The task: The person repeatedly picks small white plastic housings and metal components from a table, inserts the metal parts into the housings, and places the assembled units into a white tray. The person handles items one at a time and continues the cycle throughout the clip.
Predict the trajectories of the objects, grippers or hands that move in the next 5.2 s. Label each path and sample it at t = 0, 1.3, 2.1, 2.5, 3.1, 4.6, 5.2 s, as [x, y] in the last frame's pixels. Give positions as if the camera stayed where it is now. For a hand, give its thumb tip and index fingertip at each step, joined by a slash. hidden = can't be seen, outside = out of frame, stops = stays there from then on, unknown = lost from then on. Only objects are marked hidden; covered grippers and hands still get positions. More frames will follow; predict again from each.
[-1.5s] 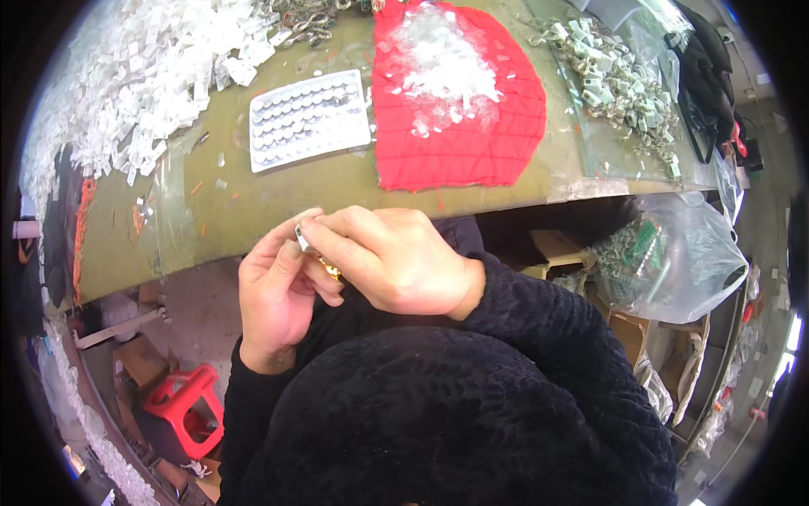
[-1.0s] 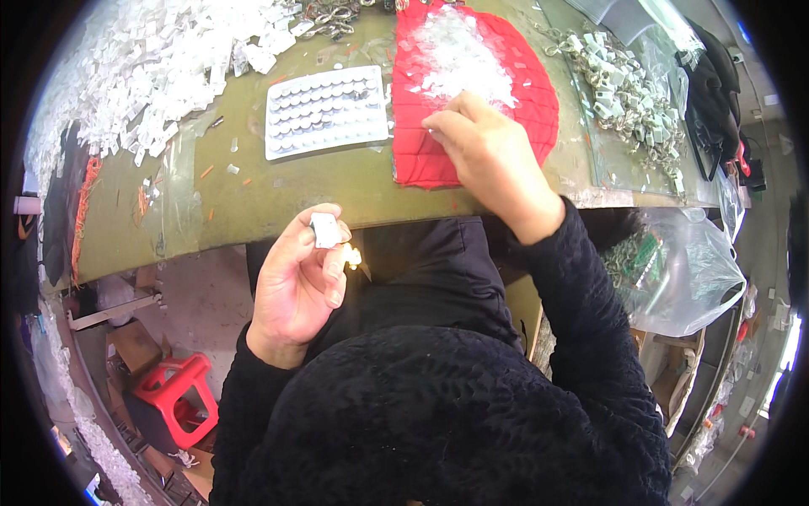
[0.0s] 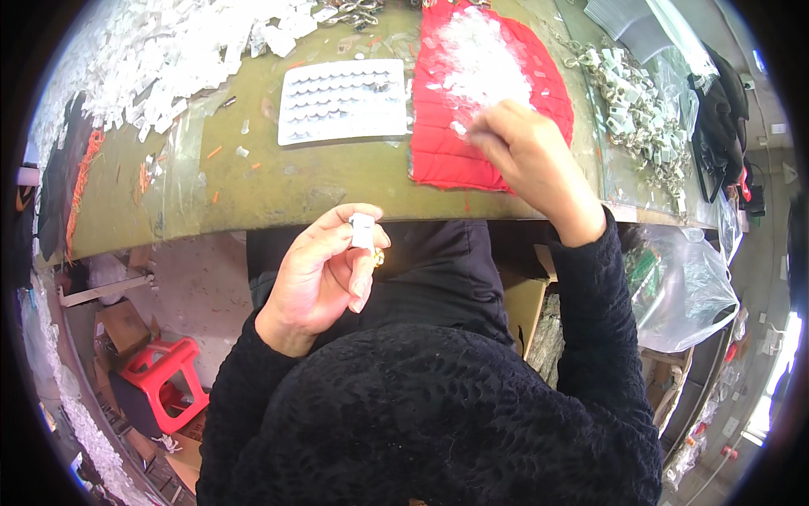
white plastic battery housing with LED wire: [363, 231] hidden [391, 203] [658, 146] hidden hidden hidden
coiled LED wire bundle: hidden hidden hidden hidden [377, 79] [336, 207] [348, 180]
left hand: [343, 225]/[374, 210] [363, 225]/[381, 223] [385, 196]/[391, 184] [363, 31]/[358, 16] [365, 75]/[369, 58] [324, 190]/[330, 195] [173, 123]/[168, 113]
right hand: [478, 139]/[479, 132] [391, 245]/[353, 224] [408, 223]/[401, 182] [633, 122]/[661, 89] [437, 132]/[444, 45] [369, 213]/[331, 185] [356, 188]/[357, 171]

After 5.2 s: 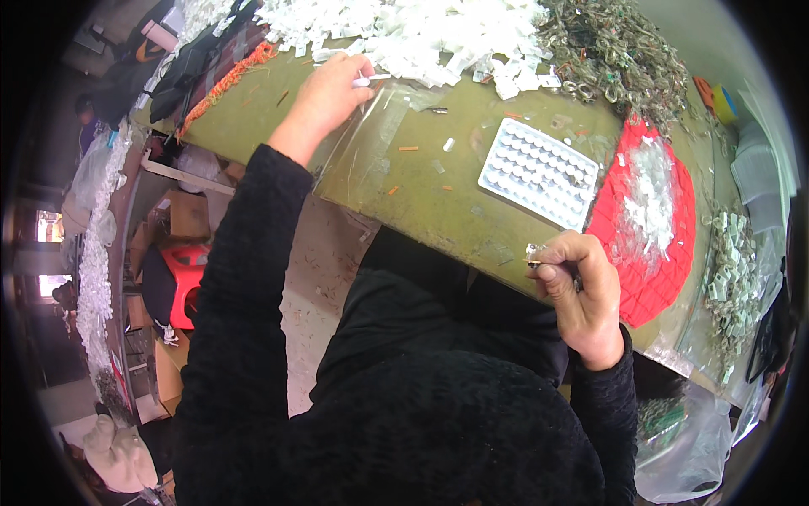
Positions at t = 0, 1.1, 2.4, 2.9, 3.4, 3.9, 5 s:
white hinged plastic housing: [364, 81] [464, 208] [476, 217] [486, 219] [494, 240] [473, 191] [478, 195]
coiled LED wire bundle: [535, 257] [497, 220] [532, 275] [529, 260] [511, 255] [492, 250] [499, 250]
left hand: [363, 87]/[361, 75] [471, 231]/[484, 202] [488, 232]/[498, 214] [492, 233]/[510, 222] [492, 265]/[516, 253] [458, 195]/[490, 190] [465, 204]/[497, 192]
right hand: [536, 266]/[546, 255] [516, 220]/[508, 225] [505, 256]/[524, 252] [508, 256]/[507, 257] [505, 268]/[519, 241] [591, 180]/[597, 172] [560, 185]/[562, 171]

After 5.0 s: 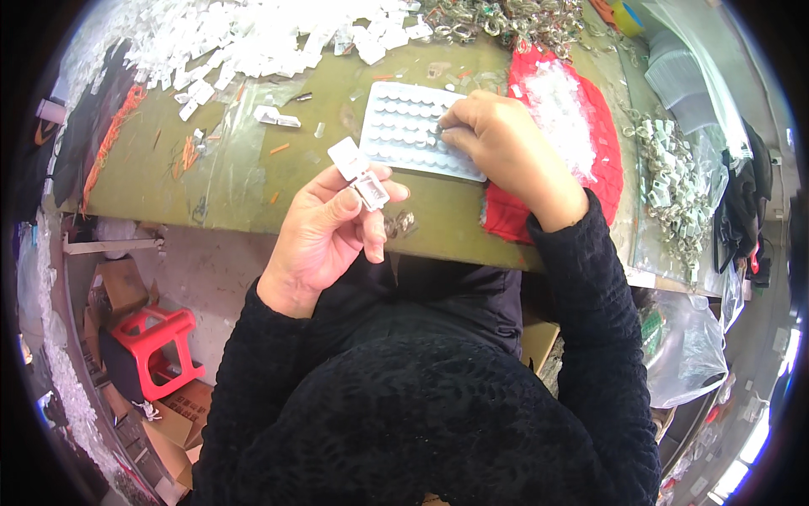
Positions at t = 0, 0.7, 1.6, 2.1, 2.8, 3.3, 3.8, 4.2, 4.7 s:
white hinged plastic housing: [359, 175] [372, 184] [372, 198] [366, 178] [410, 230] [441, 273] [443, 297] [427, 267] [428, 272]
coiled LED wire bundle: [399, 225] [399, 225] [390, 255] [405, 223] [429, 281] [453, 319] [441, 332] [423, 316] [429, 306]
silver button battery: hidden [374, 187] [371, 213] [374, 196] hidden hidden hidden hidden hidden
silver button battery: hidden hidden hidden hidden [413, 247] [440, 290] hidden hidden hidden
left hand: [346, 189]/[381, 164] [355, 182]/[372, 178] [359, 208]/[383, 201] [357, 197]/[381, 183] [394, 239]/[415, 227] [432, 289]/[442, 276] [434, 298]/[445, 284] [414, 260]/[424, 256] [425, 281]/[430, 257]
right hand: [453, 136]/[452, 120] [398, 194]/[390, 176] [380, 213]/[404, 202] [477, 147]/[476, 134] [435, 251]/[440, 238] [450, 291]/[461, 272] [458, 277]/[455, 273] [442, 315]/[432, 283] [441, 312]/[439, 282]

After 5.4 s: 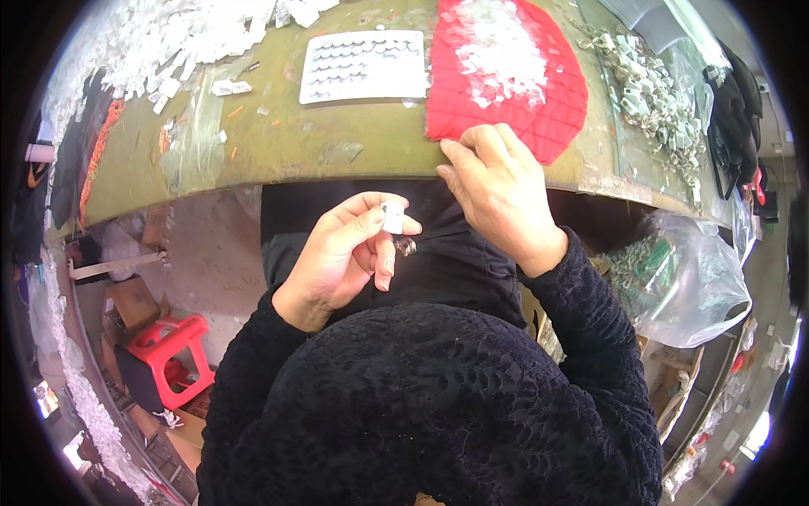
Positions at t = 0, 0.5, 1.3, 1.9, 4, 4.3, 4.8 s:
white hinged plastic housing: [230, 87] [230, 87] [230, 87] [230, 87] [201, 47] outside outside
white hinged plastic housing: hidden hidden hidden hidden hidden outside [366, 21]
left hand: [374, 206]/[400, 201] [374, 200]/[399, 198] [378, 195]/[406, 196] [378, 202]/[397, 203] [200, 40]/[222, 29] outside outside
right hand: [455, 176]/[451, 148] [458, 185]/[454, 174] [412, 206]/[415, 200] [419, 222]/[430, 215] [295, 21]/[300, 14] outside outside

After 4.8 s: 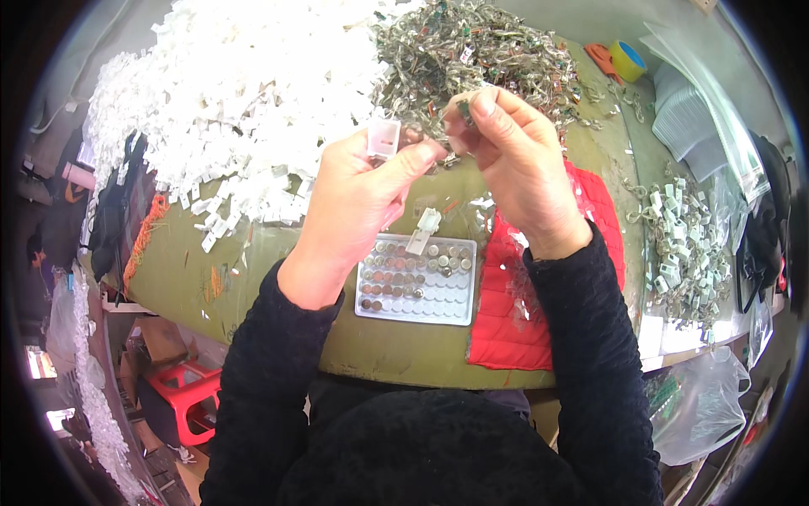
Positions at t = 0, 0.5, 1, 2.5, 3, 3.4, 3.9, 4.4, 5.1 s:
white hinged plastic housing: [383, 138] [390, 164] [352, 144] [385, 146] [391, 146] [376, 140] [372, 155] [375, 155] [371, 128]
coiled LED wire bundle: [460, 116] [425, 161] [409, 160] [422, 153] [426, 161] [423, 165] [420, 169] [424, 170] [419, 201]
left hand: [426, 146]/[436, 151] [426, 174]/[432, 192] [396, 149]/[397, 162] [388, 144]/[419, 131] [405, 165]/[419, 139] [404, 165]/[406, 145] [384, 167]/[399, 145] [387, 169]/[410, 152] [336, 130]/[383, 111]
right hand: [480, 99]/[454, 107] [433, 146]/[415, 125] [422, 175]/[428, 155] [433, 146]/[427, 153] [430, 151]/[420, 156] [418, 174]/[402, 158] [422, 178]/[424, 171] [421, 171]/[419, 177] [470, 212]/[469, 200]

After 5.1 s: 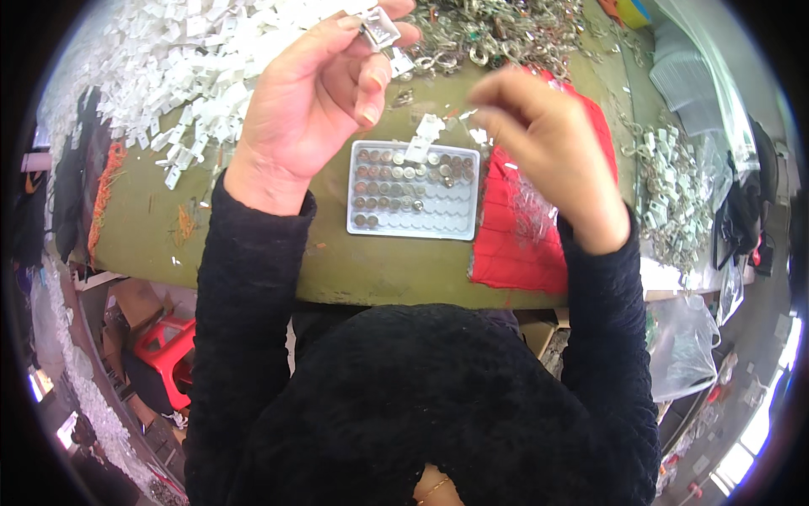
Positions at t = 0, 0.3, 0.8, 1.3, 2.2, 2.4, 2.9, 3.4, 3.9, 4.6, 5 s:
white hinged plastic housing: [375, 23] [398, 34] [412, 55] [430, 68] [450, 91] [450, 98] [452, 94] [459, 104] [416, 64] [450, 96] [457, 113]
coiled LED wire bundle: [426, 104] [423, 118] [418, 142] [421, 160] [444, 174] [445, 185] [448, 181] [430, 166] [412, 151] [440, 181] hidden
silver button battery: hidden hidden hidden hidden [448, 103] [450, 108] [457, 104] [457, 119] [452, 117] [446, 115] hidden
silver button battery: hidden hidden hidden hidden hidden hidden hidden hidden hidden [490, 120] [455, 128]
left hand: [333, 23]/[385, 9] [358, 33]/[408, 26] [396, 57]/[431, 57] [409, 69]/[443, 75] [436, 90]/[448, 104] [438, 96]/[452, 112] [434, 94]/[457, 108] [447, 112]/[461, 124] [392, 73]/[432, 75] [428, 100]/[454, 102] [442, 114]/[460, 121]
right hand: [482, 119]/[481, 107] [478, 179]/[478, 169] [479, 163]/[472, 149] [489, 177]/[479, 168] [464, 127]/[458, 102] [470, 134]/[461, 112] [472, 119]/[475, 103] [465, 136]/[476, 125] [467, 133]/[467, 126] [497, 131]/[505, 122] [471, 133]/[472, 124]

